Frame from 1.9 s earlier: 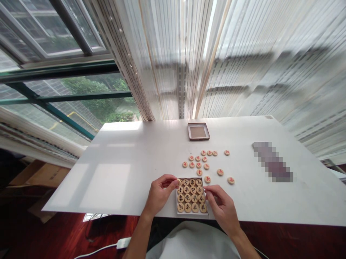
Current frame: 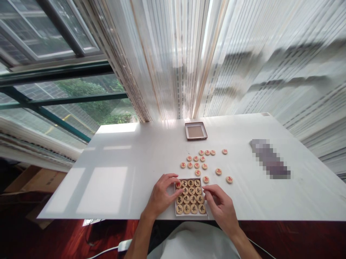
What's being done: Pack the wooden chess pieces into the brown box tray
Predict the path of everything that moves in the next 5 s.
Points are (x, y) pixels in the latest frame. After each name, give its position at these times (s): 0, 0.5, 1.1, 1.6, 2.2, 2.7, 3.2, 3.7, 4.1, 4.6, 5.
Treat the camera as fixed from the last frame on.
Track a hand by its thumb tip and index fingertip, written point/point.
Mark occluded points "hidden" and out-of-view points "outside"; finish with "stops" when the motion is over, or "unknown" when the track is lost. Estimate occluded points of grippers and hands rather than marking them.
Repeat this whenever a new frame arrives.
left hand: (180, 189)/(180, 183) (178, 187)/(180, 183) (177, 186)/(180, 181) (175, 183)/(177, 178) (183, 170)/(184, 163) (181, 167)/(184, 160) (188, 175)/(188, 167) (189, 177)/(189, 169) (187, 175)/(189, 168) (187, 171)/(189, 169) (186, 172)/(189, 168)
right hand: (207, 192)/(203, 189) (207, 192)/(203, 189) (206, 192)/(203, 188) (216, 181)/(214, 176) (218, 182)/(216, 178) (217, 181)/(215, 177) (199, 170)/(197, 167) (189, 172)/(188, 169) stops

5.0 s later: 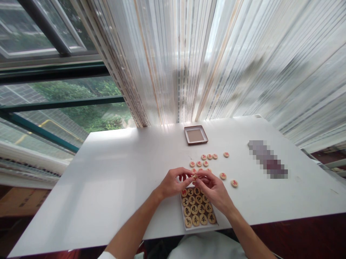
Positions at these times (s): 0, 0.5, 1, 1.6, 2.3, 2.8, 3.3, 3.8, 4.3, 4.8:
round wooden chess piece with red character: (195, 177) (195, 177) (195, 178) (195, 177) (195, 177) (195, 177) (195, 178) (195, 178) (197, 182) (196, 189)
left hand: (194, 180)/(195, 175) (193, 180)/(195, 177) (192, 180)/(195, 176) (193, 181)/(194, 173) (193, 182)/(194, 173) (193, 183)/(194, 174) (193, 182)/(194, 175) (194, 182)/(195, 177) (190, 188)/(191, 182) (187, 195)/(188, 189)
right hand: (198, 180)/(195, 174) (197, 183)/(195, 178) (196, 184)/(195, 176) (197, 183)/(194, 173) (196, 183)/(194, 173) (197, 183)/(194, 174) (199, 180)/(195, 174) (199, 181)/(195, 176) (200, 184)/(198, 179) (197, 190)/(198, 190)

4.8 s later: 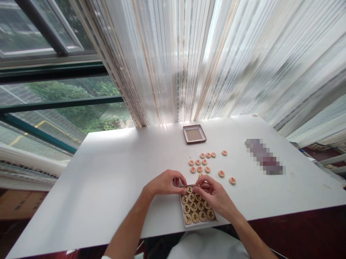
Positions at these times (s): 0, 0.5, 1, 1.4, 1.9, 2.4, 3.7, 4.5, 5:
round wooden chess piece with red character: (195, 186) (191, 189) stops
round wooden chess piece with red character: (224, 153) (224, 153) (224, 153) (224, 153) (224, 153) (224, 153) (225, 152) (206, 171) (193, 177)
left hand: (186, 193)/(187, 187) (185, 192)/(186, 188) (185, 193)/(186, 188) (186, 192)/(187, 188) (187, 192)/(187, 188) (189, 191)/(187, 188) (187, 185)/(186, 184) (189, 181)/(190, 181) (192, 180)/(192, 176)
right hand: (196, 187)/(197, 187) (193, 189)/(192, 191) (192, 189)/(190, 191) (192, 190)/(190, 191) (193, 189)/(191, 191) (194, 191)/(192, 192) (224, 152)/(224, 149) (206, 175)/(203, 170) (195, 183)/(193, 181)

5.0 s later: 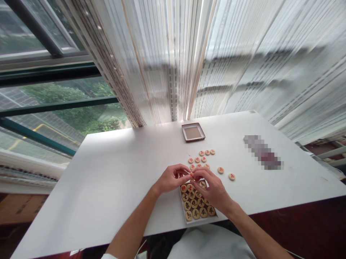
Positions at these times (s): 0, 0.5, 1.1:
round wooden chess piece with red character: (192, 175) (193, 176) (206, 179)
left hand: (192, 177)/(191, 173) (191, 178)/(192, 175) (191, 185)/(192, 180)
right hand: (195, 181)/(193, 178) (195, 182)/(192, 177) (206, 183)/(204, 176)

